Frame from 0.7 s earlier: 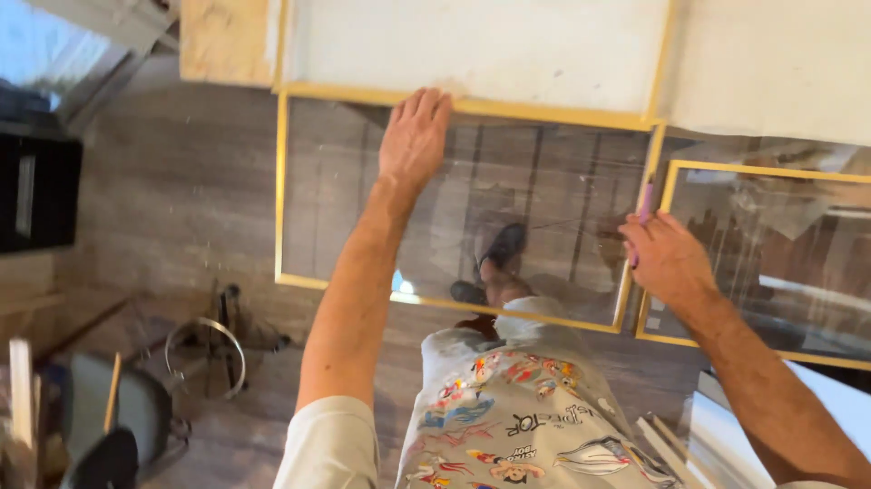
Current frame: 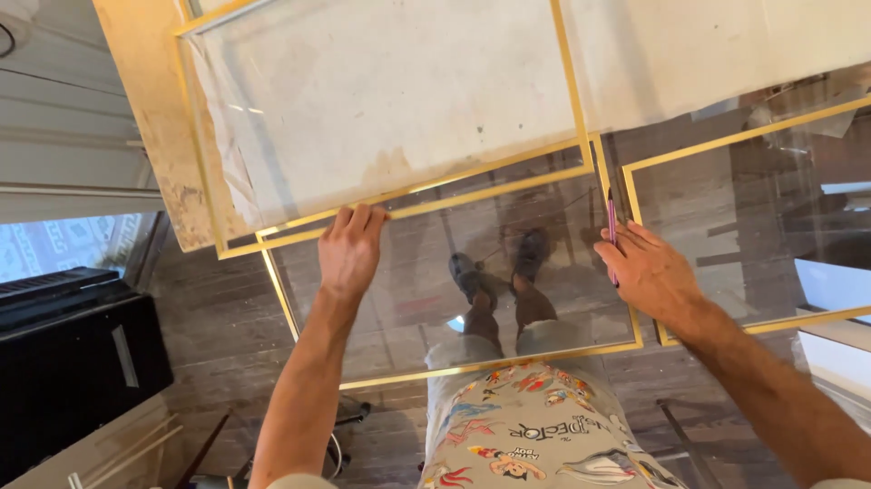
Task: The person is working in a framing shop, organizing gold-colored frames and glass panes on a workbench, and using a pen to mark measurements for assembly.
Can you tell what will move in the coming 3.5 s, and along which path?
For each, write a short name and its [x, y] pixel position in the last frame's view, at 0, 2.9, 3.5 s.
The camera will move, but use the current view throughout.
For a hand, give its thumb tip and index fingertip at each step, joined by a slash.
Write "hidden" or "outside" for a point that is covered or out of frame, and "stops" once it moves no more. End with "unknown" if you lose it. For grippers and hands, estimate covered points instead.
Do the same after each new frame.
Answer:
purple pen: [612, 231] hidden [619, 250]
left hand: [385, 214]/[380, 221] [301, 250]/[301, 229] [386, 199]/[389, 190]

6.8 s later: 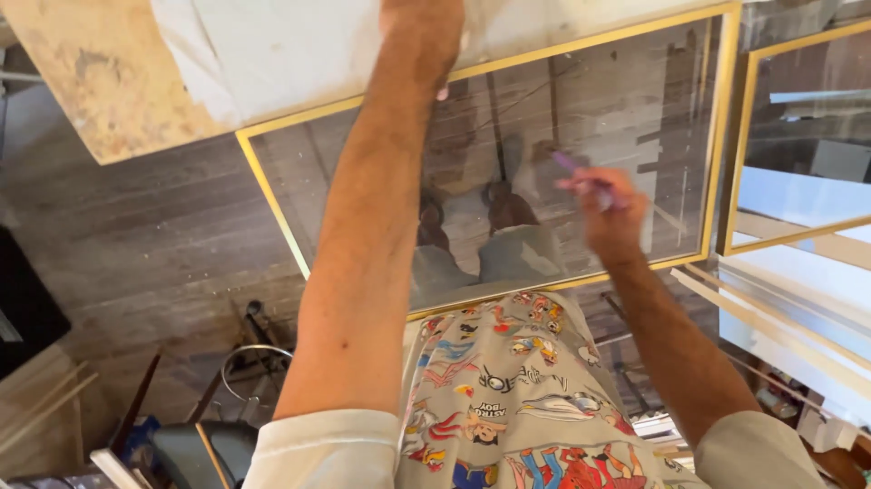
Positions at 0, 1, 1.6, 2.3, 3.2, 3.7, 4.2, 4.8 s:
purple pen: [588, 181] [596, 97] [687, 74] [732, 95] [703, 81] [692, 85] [690, 99] [712, 133]
left hand: [452, 82]/[433, 26] [434, 106]/[416, 51] [437, 106]/[420, 66] [439, 107]/[425, 78] [439, 107]/[427, 78] stops
right hand: [582, 183]/[573, 180] [596, 105]/[590, 90] [679, 76]/[676, 66] [725, 98]/[729, 87] [700, 79]/[702, 67] [688, 83]/[695, 70] [679, 94]/[699, 86] [705, 132]/[715, 127]

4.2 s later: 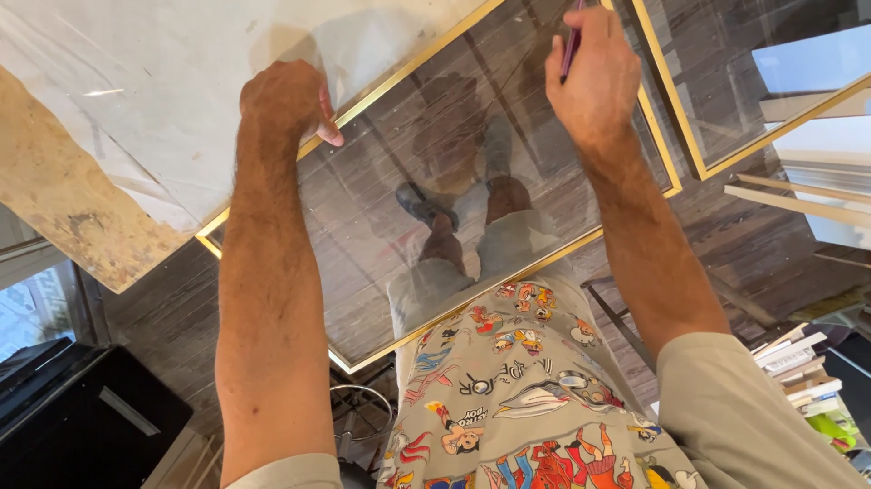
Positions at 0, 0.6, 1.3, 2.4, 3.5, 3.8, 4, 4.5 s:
purple pen: [572, 41] [604, 67] [612, 82] [626, 133] [633, 127] [626, 109] stops
right hand: [558, 40]/[573, 25] [597, 69]/[604, 60] [608, 78]/[613, 81] [618, 124]/[628, 118] [626, 124]/[636, 118] [618, 100]/[625, 102] stops

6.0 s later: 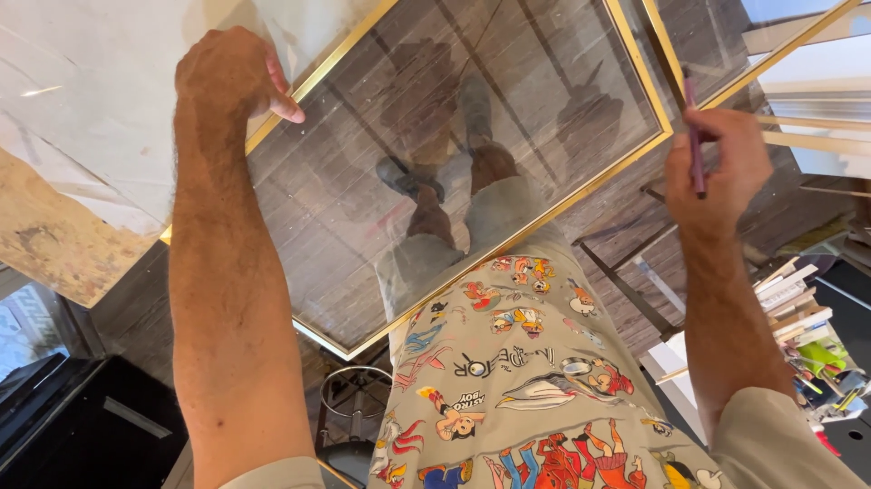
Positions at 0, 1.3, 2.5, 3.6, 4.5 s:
purple pen: [694, 133] [618, 107] [541, 0] [606, 58] [729, 220]
right hand: [683, 127]/[685, 115] [610, 98]/[616, 87] [543, 21]/[555, 29] [600, 51]/[600, 46] [757, 196]/[716, 184]

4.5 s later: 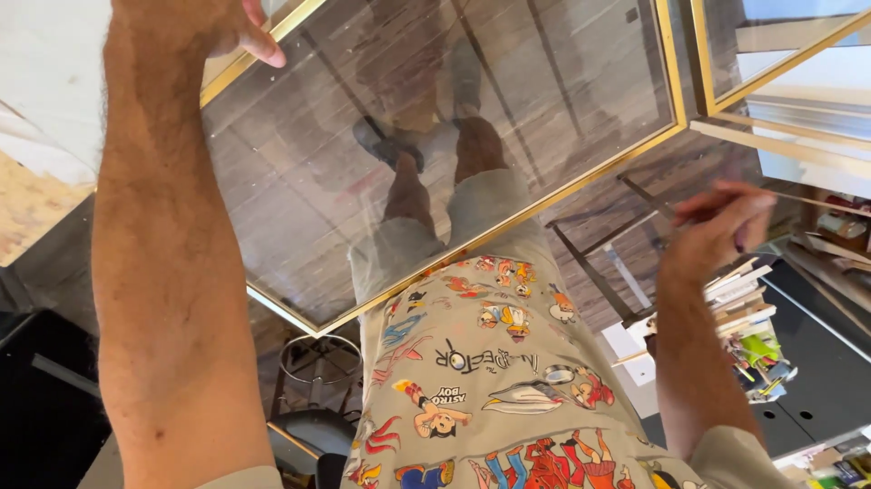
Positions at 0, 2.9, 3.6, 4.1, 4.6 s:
purple pen: [728, 224] hidden hidden [698, 121] [699, 64]
gold rectangular frame: [401, 98] [401, 98] [401, 98] [442, 95] [421, 70]
left hand: [286, 65]/[256, 40] [288, 63]/[247, 32] [288, 68]/[246, 38] [285, 46]/[239, 21] [256, 275]/[216, 278]

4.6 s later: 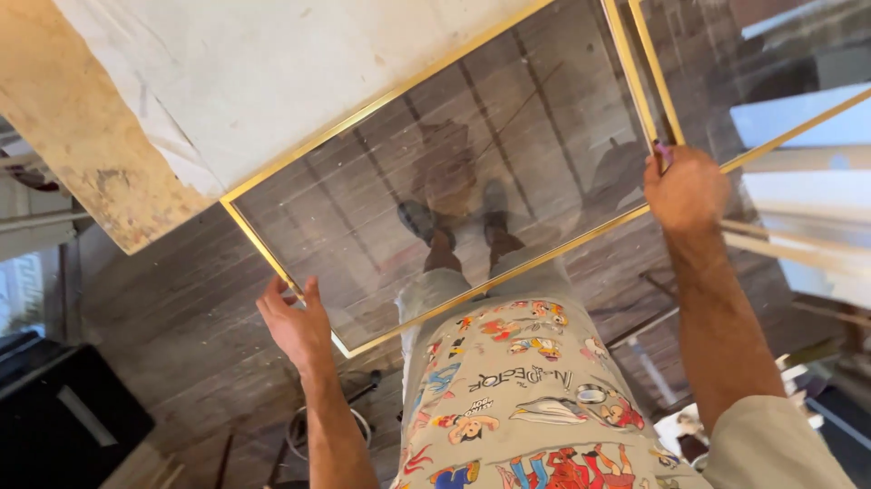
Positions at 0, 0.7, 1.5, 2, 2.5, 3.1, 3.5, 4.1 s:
purple pen: [661, 155] [672, 151] [772, 147] [733, 157] [740, 162] outside outside outside
gold rectangular frame: [456, 152] [448, 186] [459, 173] [437, 189] [441, 177] [641, 75] outside outside
left hand: [310, 281]/[280, 279] [296, 307]/[292, 310] [258, 356]/[254, 352] [269, 332]/[288, 340] [285, 315]/[272, 316] [378, 111]/[373, 95] outside outside
right hand: [651, 159]/[664, 160] [660, 163]/[675, 157] [724, 137]/[740, 135] [696, 160]/[703, 155] [698, 170]/[713, 156] [868, 186]/[863, 185] outside outside

